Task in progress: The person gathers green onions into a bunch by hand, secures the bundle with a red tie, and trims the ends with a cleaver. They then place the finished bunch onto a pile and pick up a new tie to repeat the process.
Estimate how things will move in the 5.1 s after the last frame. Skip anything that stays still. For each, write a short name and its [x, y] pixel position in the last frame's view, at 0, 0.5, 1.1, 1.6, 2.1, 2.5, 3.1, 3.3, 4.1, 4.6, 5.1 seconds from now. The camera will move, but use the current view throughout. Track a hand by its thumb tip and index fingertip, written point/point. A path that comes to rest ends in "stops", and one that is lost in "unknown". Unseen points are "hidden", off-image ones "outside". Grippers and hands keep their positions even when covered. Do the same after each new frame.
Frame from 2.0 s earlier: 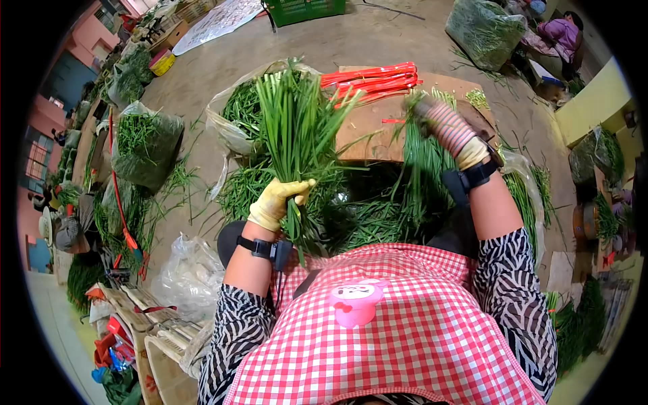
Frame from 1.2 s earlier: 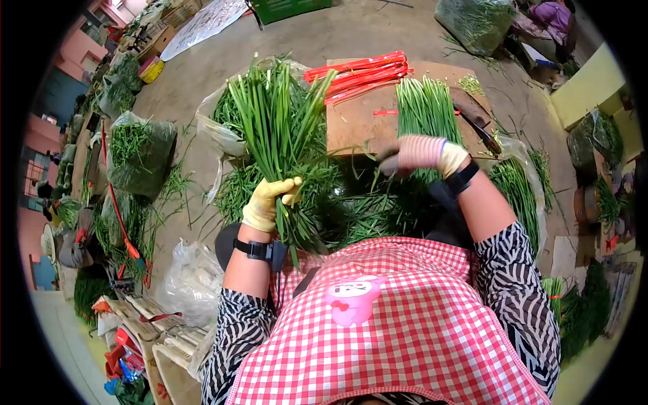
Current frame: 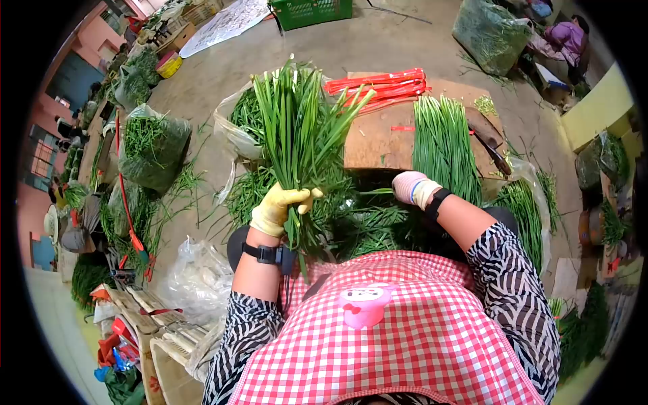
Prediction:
bunch of green onions: [296, 142] [322, 154] [314, 147] [335, 161] [327, 156] [323, 156] [327, 155] [307, 149] [316, 147] [305, 146] [308, 149]
left hand: [306, 193]/[317, 192] [323, 204]/[331, 194] [321, 194]/[321, 192] [329, 207]/[331, 199] [327, 199]/[329, 195] [324, 197]/[325, 192] [327, 197]/[327, 197] [314, 189]/[314, 190] [318, 195]/[321, 190] [310, 193]/[316, 185] [312, 198]/[319, 190]
right hand: [399, 194]/[400, 193] [382, 130]/[371, 104] [435, 95]/[427, 88] [375, 155]/[364, 137] [401, 142]/[394, 140] [422, 165]/[409, 141] [414, 100]/[408, 94] [434, 168]/[426, 163] [395, 134]/[390, 131] [411, 173]/[402, 160] [386, 166]/[379, 160]

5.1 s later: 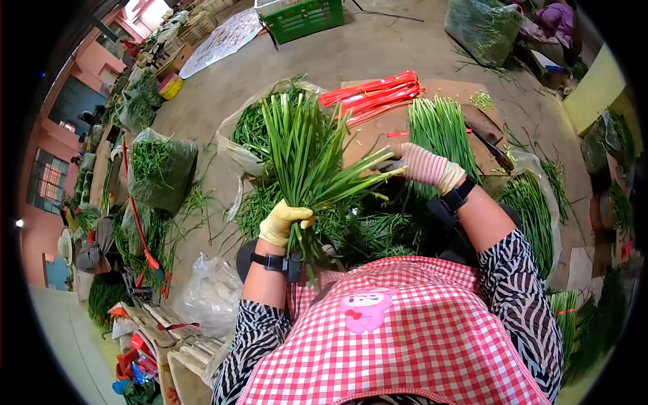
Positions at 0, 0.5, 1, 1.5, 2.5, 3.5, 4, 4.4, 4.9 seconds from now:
bunch of green onions: [304, 164] [299, 159] [297, 162] [297, 160] [326, 171] [319, 166] [329, 173] [322, 169] [307, 164]
left hand: [310, 211]/[318, 203] [306, 206]/[318, 198] [301, 201]/[311, 187] [307, 199]/[317, 188] [330, 215]/[339, 202] [337, 210]/[342, 196] [332, 213]/[339, 204] [332, 210]/[342, 190] [316, 202]/[320, 197]
right hand: [381, 174]/[375, 168] [361, 186]/[353, 170] [412, 130]/[412, 127] [368, 144]/[364, 152] [371, 145]/[370, 126] [354, 126]/[359, 128] [378, 126]/[377, 136] [395, 100]/[394, 110] [391, 159]/[383, 142]

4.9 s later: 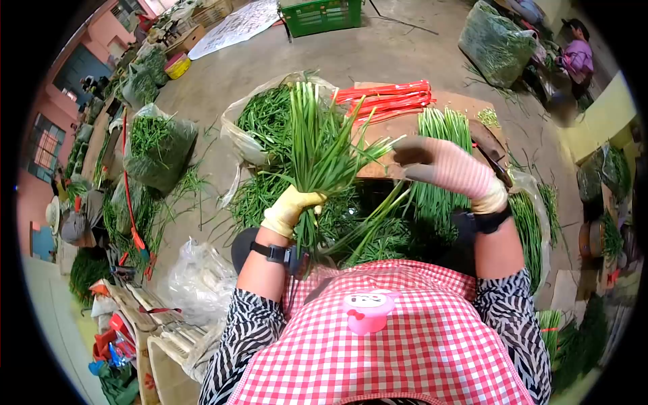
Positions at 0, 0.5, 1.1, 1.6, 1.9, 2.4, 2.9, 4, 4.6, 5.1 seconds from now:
bunch of green onions: [319, 157] [331, 163] [345, 173] [351, 176] [345, 176] [354, 180] [336, 169] [312, 167] [299, 162] [309, 160]
left hand: [324, 196]/[328, 191] [333, 209]/[344, 198] [344, 211]/[344, 207] [341, 220]/[343, 215] [338, 216]/[339, 211] [339, 217]/[345, 205] [315, 208]/[317, 195] [285, 184]/[290, 171] [274, 185]/[277, 167] [281, 185]/[287, 168]
right hand: [409, 162]/[401, 144] [423, 116]/[414, 120] [370, 134]/[366, 124] [392, 118]/[385, 108] [450, 121]/[437, 114] [391, 129]/[395, 126] [429, 147]/[427, 138] [364, 153]/[362, 135] [406, 179]/[404, 165] [404, 113]/[400, 115]

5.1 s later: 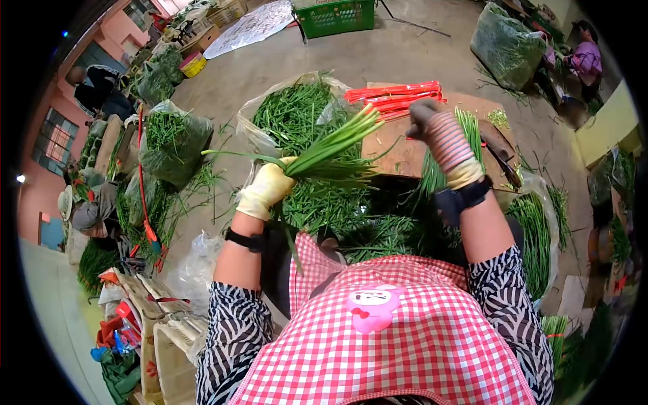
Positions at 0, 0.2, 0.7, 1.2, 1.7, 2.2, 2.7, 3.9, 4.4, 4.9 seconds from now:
bunch of green onions: [322, 154] [291, 129] [310, 116] [398, 140] [414, 144] [421, 145] [407, 158] [409, 163] [409, 166] [366, 163]
left hand: [294, 177]/[300, 162] [279, 167]/[281, 159] [308, 143]/[313, 141] [396, 193]/[381, 154] [318, 130]/[331, 134] [350, 148]/[363, 149] [380, 105]/[370, 87] [296, 106]/[293, 95] [322, 105]/[321, 103] [360, 137]/[350, 108]
right hand: [412, 109]/[408, 111] [405, 189]/[393, 182] [354, 172]/[354, 148] [389, 135]/[383, 134] [405, 151]/[401, 143] [408, 151]/[407, 146] [395, 168]/[392, 162] [399, 167]/[395, 164] [399, 174]/[394, 171] [380, 191]/[385, 148]

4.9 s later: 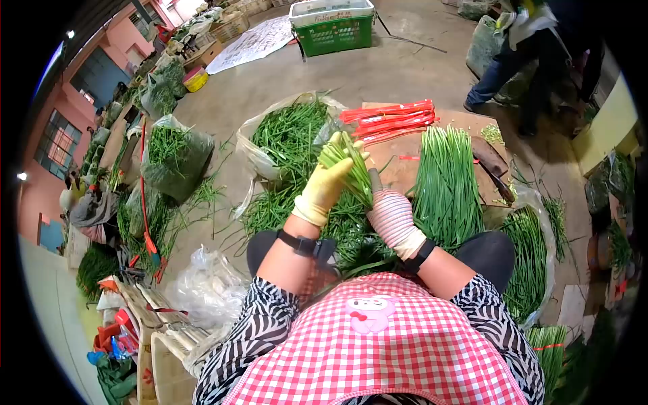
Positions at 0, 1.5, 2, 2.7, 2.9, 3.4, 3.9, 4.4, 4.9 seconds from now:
bunch of green onions: [356, 184] [346, 223] [347, 223] [340, 228] [344, 226] [323, 190] [339, 207] [305, 198] [295, 177]
left hand: [349, 161]/[341, 131] [338, 190]/[351, 171] [344, 193]/[357, 180] [341, 193]/[350, 184] [347, 198]/[355, 188] [291, 144]/[295, 140] [309, 137]/[313, 135] [268, 134]/[272, 144] [244, 131]/[250, 129]
right hand: [371, 210]/[376, 169] [372, 153]/[371, 153] [344, 184]/[338, 167] [351, 151]/[361, 141] [316, 184]/[313, 160] [353, 236]/[354, 232] [317, 167]/[317, 155] [385, 143]/[387, 143] [332, 194]/[322, 180]

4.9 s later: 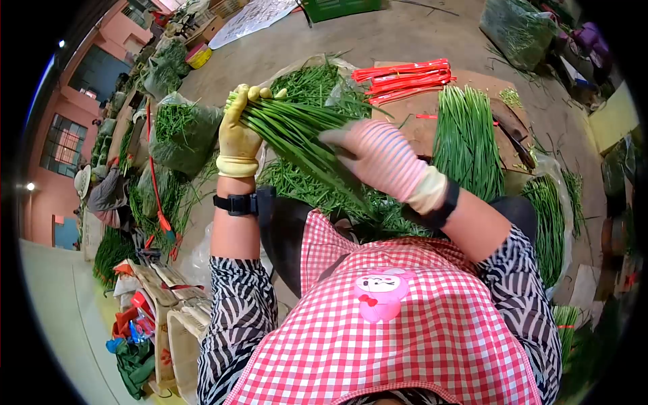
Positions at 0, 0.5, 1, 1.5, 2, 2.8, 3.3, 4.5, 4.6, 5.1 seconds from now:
bunch of green onions: [299, 137] [285, 131] [306, 114] [473, 142] [456, 157] [462, 156] stops
left hand: [239, 93]/[245, 89] [215, 94]/[216, 97] [312, 68]/[314, 69] [442, 54]/[433, 51] [466, 107]/[473, 101] [468, 125]/[479, 116] stops
right hand: [338, 152]/[328, 137] [425, 208]/[419, 207] [390, 134]/[390, 90] [459, 102]/[458, 106] [456, 116]/[460, 114] [557, 208]/[556, 201] [555, 198]/[557, 201] [545, 187]/[546, 186] [546, 190]/[547, 188] [548, 196]/[553, 189]

